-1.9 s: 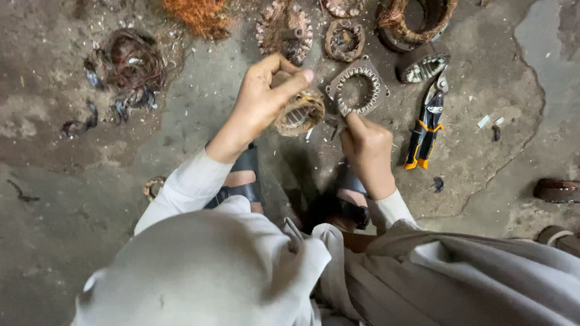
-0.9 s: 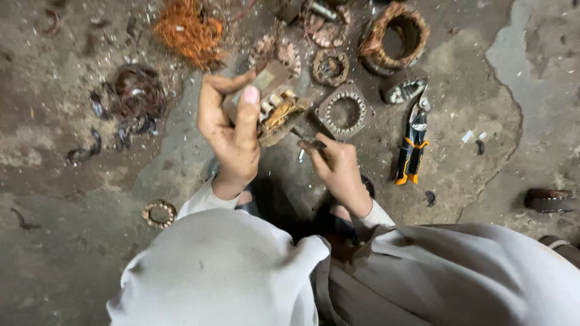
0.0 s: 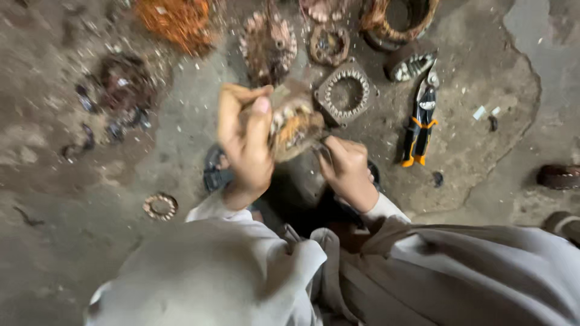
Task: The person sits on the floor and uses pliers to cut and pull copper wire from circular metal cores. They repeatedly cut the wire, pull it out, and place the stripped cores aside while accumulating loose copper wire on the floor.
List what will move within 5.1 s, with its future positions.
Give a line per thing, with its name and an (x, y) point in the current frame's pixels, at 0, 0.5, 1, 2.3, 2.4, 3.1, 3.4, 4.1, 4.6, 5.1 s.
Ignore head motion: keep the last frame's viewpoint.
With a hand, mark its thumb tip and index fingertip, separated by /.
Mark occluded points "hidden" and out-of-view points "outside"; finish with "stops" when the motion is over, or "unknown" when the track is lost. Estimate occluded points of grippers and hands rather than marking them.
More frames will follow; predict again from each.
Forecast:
small square stator core: (288, 116) (297, 151) (323, 128) (273, 100) (278, 102) (298, 101) (302, 113) (290, 87) (309, 120) (310, 126)
green-handled long-nose pliers: (321, 147) hidden hidden (313, 134) (318, 132) (327, 129) (326, 126) (325, 119) (351, 151) (365, 177)
small orange copper coil: (297, 136) (298, 191) (322, 173) (290, 129) (295, 130) (306, 119) (315, 149) (291, 91) (311, 124) (315, 175)
left hand: (259, 97)/(260, 94) (253, 116)/(259, 116) (275, 92)/(279, 95) (273, 95)/(267, 91) (277, 97)/(271, 95) (296, 57)/(291, 60) (289, 94)/(280, 96) (277, 68)/(278, 76) (282, 83)/(282, 87) (287, 114)/(281, 115)
right hand: (321, 151)/(328, 151) (332, 158)/(340, 153) (331, 145)/(333, 139) (308, 141)/(313, 136) (312, 137)/(313, 128) (316, 126)/(318, 115) (332, 141)/(343, 130) (320, 126)/(325, 118) (331, 136)/(338, 133) (328, 160)/(345, 145)

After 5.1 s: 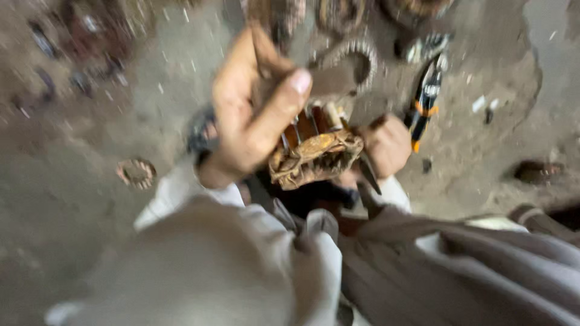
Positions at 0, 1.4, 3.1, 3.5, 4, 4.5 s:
small square stator core: (308, 100) (279, 84) (457, 89) stops
green-handled long-nose pliers: (364, 163) (329, 131) hidden hidden (367, 184) (338, 153)
small orange copper coil: (315, 158) (300, 109) hidden hidden hidden hidden
left hand: (291, 87)/(283, 86) (267, 45)/(267, 40) outside (439, 41)/(434, 41) outside outside
right hand: (327, 141)/(347, 126) (318, 121)/(323, 111) (380, 191)/(369, 184) (380, 190)/(373, 178) (358, 181)/(350, 157) (322, 167)/(320, 147)

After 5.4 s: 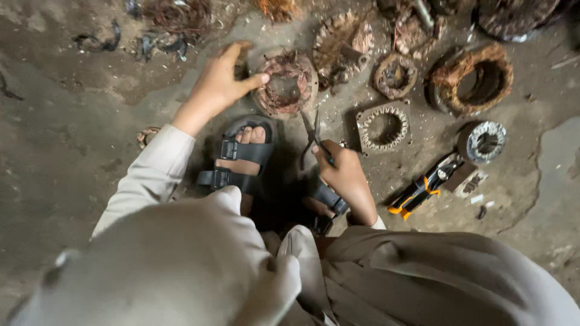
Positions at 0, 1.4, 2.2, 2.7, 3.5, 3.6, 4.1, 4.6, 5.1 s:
green-handled long-nose pliers: (314, 139) (328, 143) (328, 158) (319, 154) (291, 133) (306, 130) (308, 125) (307, 114) (326, 136)
large round core with dark copper windings: (285, 83) (283, 89) (302, 99) (297, 94) (271, 63) (265, 74) (265, 87) (263, 74) (273, 83)
left hand: (265, 78)/(253, 45) (269, 64)/(251, 65) (301, 60)/(284, 64) (287, 39)/(288, 22) (245, 46)/(257, 30) (245, 76)/(253, 42) (262, 110)/(264, 59) (259, 95)/(253, 49) (262, 101)/(256, 53)
right hand: (316, 148)/(321, 150) (318, 139)/(327, 136) (318, 146)/(325, 144) (317, 146)/(318, 142) (284, 137)/(300, 146) (297, 132)/(311, 141) (305, 131)/(311, 127) (305, 128)/(308, 112) (315, 134)/(318, 129)

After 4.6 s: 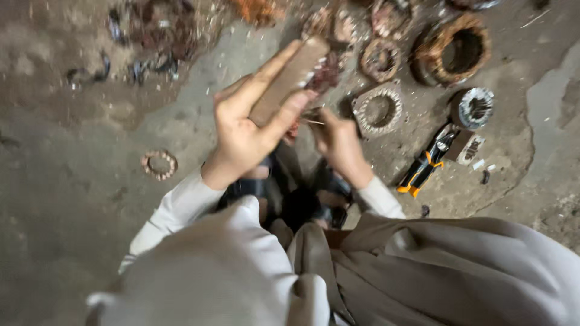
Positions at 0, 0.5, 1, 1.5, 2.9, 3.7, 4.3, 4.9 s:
green-handled long-nose pliers: (314, 118) (337, 134) (317, 123) (328, 130) (329, 147) (316, 129) (317, 107) (304, 126)
large round core with dark copper windings: (292, 83) (304, 89) (298, 80) (293, 84) (287, 81) (259, 81) (251, 68) (264, 87)
left hand: (290, 103)/(278, 63) (295, 107)/(283, 65) (278, 71)/(273, 41) (269, 49)/(274, 51) (266, 61)/(275, 46) (242, 33)/(246, 39) (231, 34)/(247, 28) (270, 65)/(276, 50)
right hand: (315, 131)/(315, 115) (326, 135)/(328, 129) (321, 132)/(321, 112) (321, 128)/(322, 118) (322, 142)/(330, 139) (322, 132)/(320, 126) (312, 119)/(316, 123) (300, 133)/(311, 133)

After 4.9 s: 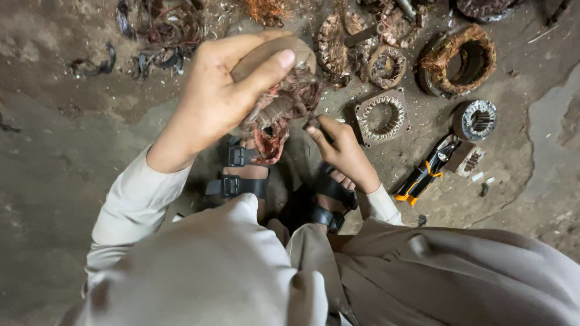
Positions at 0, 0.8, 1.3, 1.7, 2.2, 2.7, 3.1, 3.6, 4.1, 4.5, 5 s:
green-handled long-nose pliers: (313, 124) (325, 131) (363, 129) (315, 138) (294, 109) (287, 102) (285, 81) (281, 89) (318, 114) (346, 131) (383, 153)
large round core with dark copper windings: (276, 83) (279, 95) (253, 53) (247, 47) (254, 45) (253, 42) (250, 41) (248, 46) (286, 66) (321, 105) (316, 104)
clump of dark copper wire: hidden (311, 122) (360, 114) (316, 94) (333, 83) (333, 83) (333, 83) (333, 83) hidden hidden hidden
left hand: (284, 62)/(291, 45) (290, 58)/(291, 63) (247, 15)/(247, 19) (276, 77)/(261, 55) (268, 78)/(264, 68) (258, 74)/(243, 75) (250, 79)/(234, 76) (251, 79)/(231, 77) (276, 118)/(276, 100) (321, 156)/(348, 88) (320, 154)/(323, 125)
right hand: (307, 131)/(319, 131) (322, 141)/(325, 139) (360, 126)/(355, 123) (310, 159)/(294, 143) (301, 125)/(292, 124) (299, 127)/(282, 111) (301, 116)/(299, 97) (300, 115)/(288, 93) (336, 144)/(334, 125) (411, 137)/(415, 135) (390, 175)/(374, 164)

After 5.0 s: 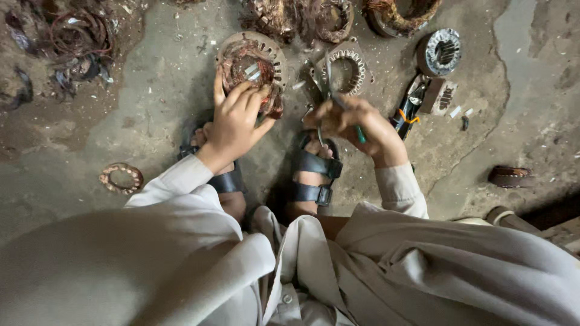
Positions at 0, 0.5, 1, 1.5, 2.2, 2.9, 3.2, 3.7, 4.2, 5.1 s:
green-handled long-nose pliers: (332, 98) (294, 112) (289, 131) (281, 90) (287, 70) (292, 114) (287, 73) (290, 114) (310, 54) (285, 88)
large round core with dark copper windings: (251, 68) (251, 70) (260, 107) (225, 80) (244, 59) (254, 79) (245, 59) (247, 77) (241, 37) (194, 37)
left hand: (274, 121)/(266, 88) (256, 123)/(261, 109) (252, 85)/(253, 74) (205, 56)/(200, 58) (222, 31)/(221, 28) (243, 38)/(247, 44) (217, 17)/(222, 22) (232, 35)/(237, 35) (211, 0)/(214, 14) (163, 69)/(178, 56)
right hand: (345, 119)/(327, 112) (311, 137)/(298, 122) (301, 166)/(295, 139) (300, 115)/(292, 95) (312, 89)/(306, 74) (313, 124)/(300, 118) (317, 85)/(309, 69) (307, 126)/(300, 109) (320, 81)/(318, 72) (286, 102)/(291, 91)

